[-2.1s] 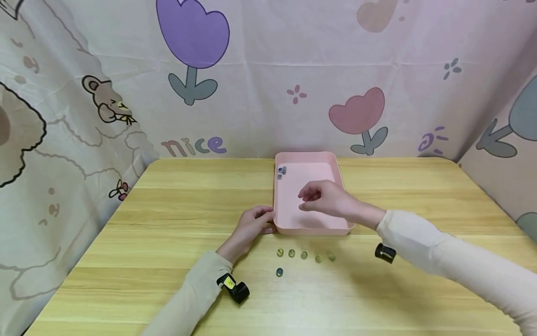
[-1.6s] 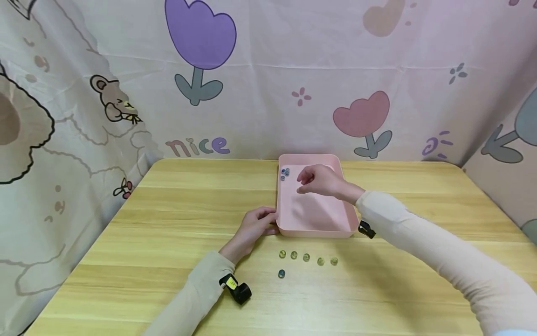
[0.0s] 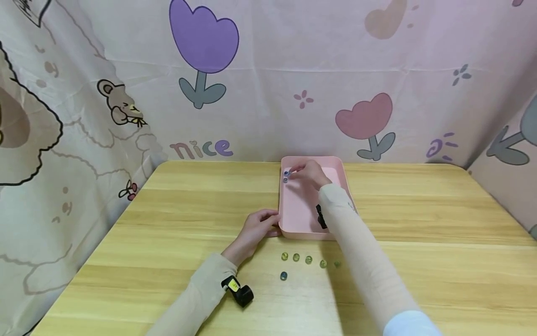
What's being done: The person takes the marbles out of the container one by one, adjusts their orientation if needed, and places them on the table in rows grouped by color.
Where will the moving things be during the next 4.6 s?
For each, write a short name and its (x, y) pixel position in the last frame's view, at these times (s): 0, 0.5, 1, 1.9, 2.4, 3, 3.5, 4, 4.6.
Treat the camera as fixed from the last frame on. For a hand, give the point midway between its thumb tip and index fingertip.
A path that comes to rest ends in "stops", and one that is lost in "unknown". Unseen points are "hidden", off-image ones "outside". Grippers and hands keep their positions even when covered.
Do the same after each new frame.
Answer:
blue glass marble: (285, 180) (286, 182) (285, 182) (291, 179) (290, 171) (289, 162) (294, 155) (302, 161) (307, 181)
right hand: (285, 175) (281, 181) (281, 182) (286, 178) (285, 170) (283, 162) (290, 157) (297, 163) (302, 185)

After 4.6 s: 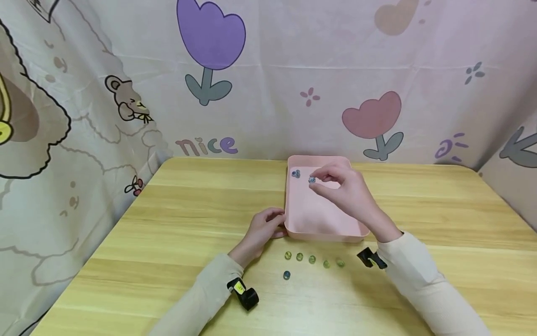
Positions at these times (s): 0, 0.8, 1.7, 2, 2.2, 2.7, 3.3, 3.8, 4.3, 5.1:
blue glass marble: (312, 180) (314, 198) (310, 221) (311, 233) (311, 242) (309, 264) (304, 281) (302, 280) stops
right hand: (307, 184) (309, 201) (305, 224) (306, 238) (305, 248) (304, 270) (298, 291) (296, 288) (295, 282) (295, 282)

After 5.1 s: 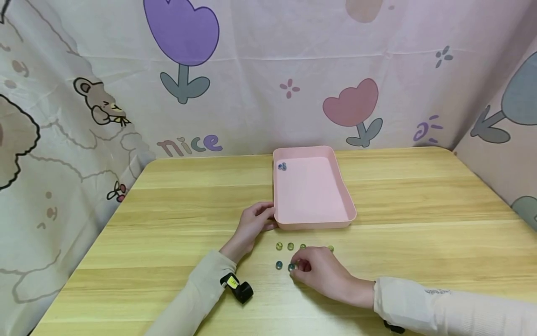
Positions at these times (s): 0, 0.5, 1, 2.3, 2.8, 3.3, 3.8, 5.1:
right hand: (286, 273) (290, 272) (301, 281) (314, 184) (303, 166) (291, 163) (289, 160) (284, 173)

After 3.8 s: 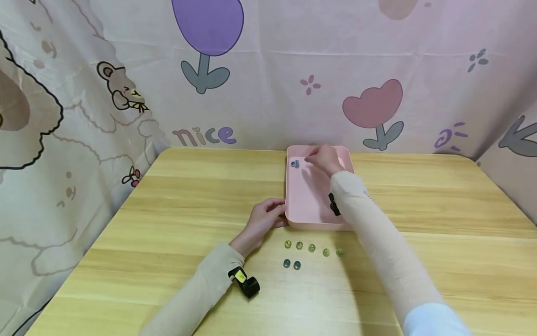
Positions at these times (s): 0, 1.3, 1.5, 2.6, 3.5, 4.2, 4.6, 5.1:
blue glass marble: (296, 165) (299, 167) (299, 165) (314, 158) (322, 214) (318, 272) (317, 273) (311, 268)
right hand: (304, 159) (298, 171) (297, 164) (309, 160) (318, 220) (314, 278) (309, 279) (303, 274)

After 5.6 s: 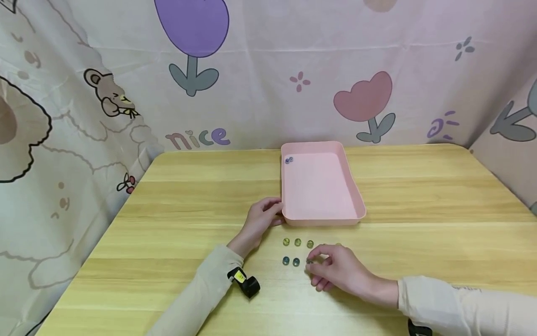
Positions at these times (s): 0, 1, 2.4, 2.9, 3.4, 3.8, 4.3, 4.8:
right hand: (301, 270) (301, 269) (318, 238) (319, 193) (310, 175) (300, 161) (285, 157) (282, 161)

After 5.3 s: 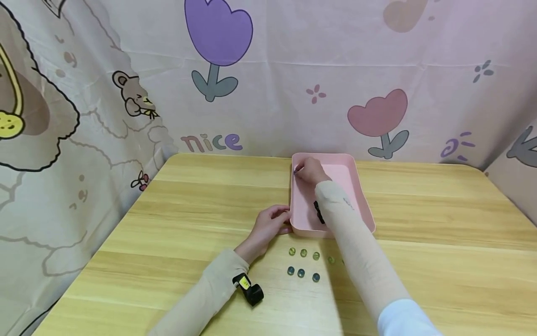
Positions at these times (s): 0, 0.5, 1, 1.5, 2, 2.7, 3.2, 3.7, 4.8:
blue glass marble: (296, 171) (296, 173) (295, 173) (297, 171) (297, 163) (304, 159) (306, 160) (307, 162) (314, 167)
right hand: (293, 174) (292, 176) (291, 176) (292, 175) (291, 165) (300, 160) (301, 163) (302, 165) (309, 169)

